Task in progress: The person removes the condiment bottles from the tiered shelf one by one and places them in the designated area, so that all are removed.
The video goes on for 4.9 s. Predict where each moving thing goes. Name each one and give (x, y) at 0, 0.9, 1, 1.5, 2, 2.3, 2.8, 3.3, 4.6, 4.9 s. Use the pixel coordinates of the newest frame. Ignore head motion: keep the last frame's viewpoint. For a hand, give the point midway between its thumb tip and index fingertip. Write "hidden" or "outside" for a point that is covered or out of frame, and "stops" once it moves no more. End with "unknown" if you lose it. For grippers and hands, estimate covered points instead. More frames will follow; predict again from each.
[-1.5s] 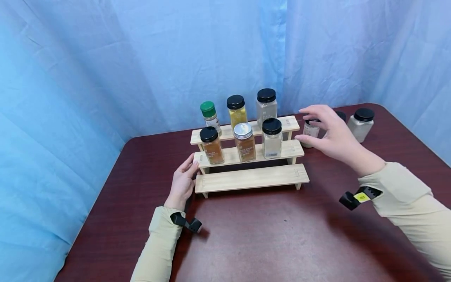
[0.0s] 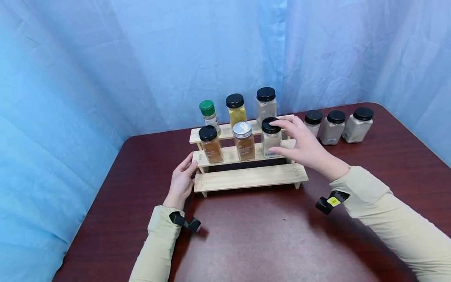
black-lidded jar of cream powder: (271, 138) (272, 138) (271, 138) (272, 139) (273, 141) (276, 139) (299, 140) (323, 140) (318, 146) (318, 146)
right hand: (273, 137) (270, 137) (271, 137) (272, 140) (273, 144) (276, 141) (299, 139) (323, 137) (319, 143) (318, 143)

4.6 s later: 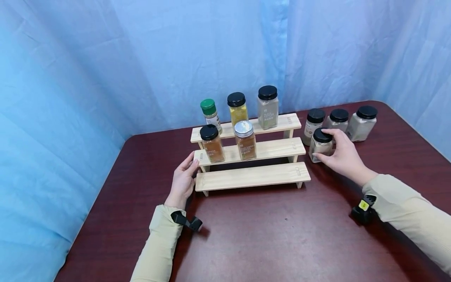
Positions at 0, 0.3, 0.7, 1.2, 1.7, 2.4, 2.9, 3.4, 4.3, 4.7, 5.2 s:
right hand: (322, 143) (321, 142) (320, 142) (322, 142) (321, 141) (324, 126) (301, 126) (270, 135) (247, 140) stops

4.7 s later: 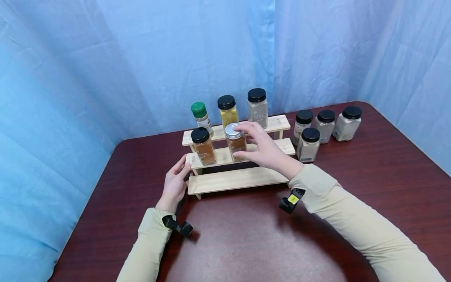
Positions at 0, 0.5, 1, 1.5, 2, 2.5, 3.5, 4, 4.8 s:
silver-lidded jar of brown spice: (236, 143) (236, 143) (236, 143) (237, 145) (242, 147) (255, 153) (304, 165) (333, 162) (340, 149)
right hand: (237, 141) (237, 140) (238, 143) (239, 145) (244, 148) (258, 155) (308, 166) (337, 161) (345, 147)

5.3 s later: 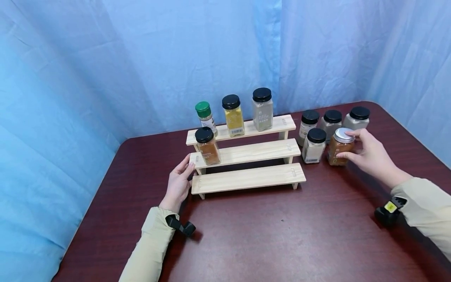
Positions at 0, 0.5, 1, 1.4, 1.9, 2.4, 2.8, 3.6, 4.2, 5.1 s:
right hand: (345, 145) (345, 143) (345, 143) (344, 143) (345, 142) (341, 122) (306, 129) (235, 147) (209, 146) (205, 144)

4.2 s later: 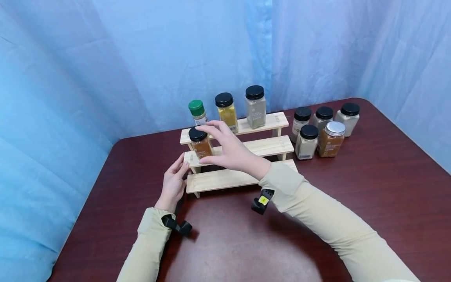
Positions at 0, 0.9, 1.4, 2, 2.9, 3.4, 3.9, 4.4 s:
black-lidded jar of orange-brown spice: (202, 145) (201, 145) (201, 144) (201, 145) (208, 147) (223, 151) (250, 152) (278, 157)
right hand: (202, 144) (199, 142) (200, 141) (200, 142) (209, 148) (227, 151) (255, 153) (283, 157)

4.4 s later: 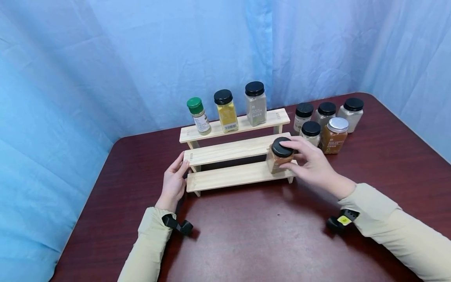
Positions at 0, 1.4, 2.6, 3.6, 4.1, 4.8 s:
black-lidded jar of orange-brown spice: (280, 155) (371, 140) (362, 132) stops
right hand: (284, 155) (375, 138) (368, 130) (370, 128) (369, 124) (339, 120)

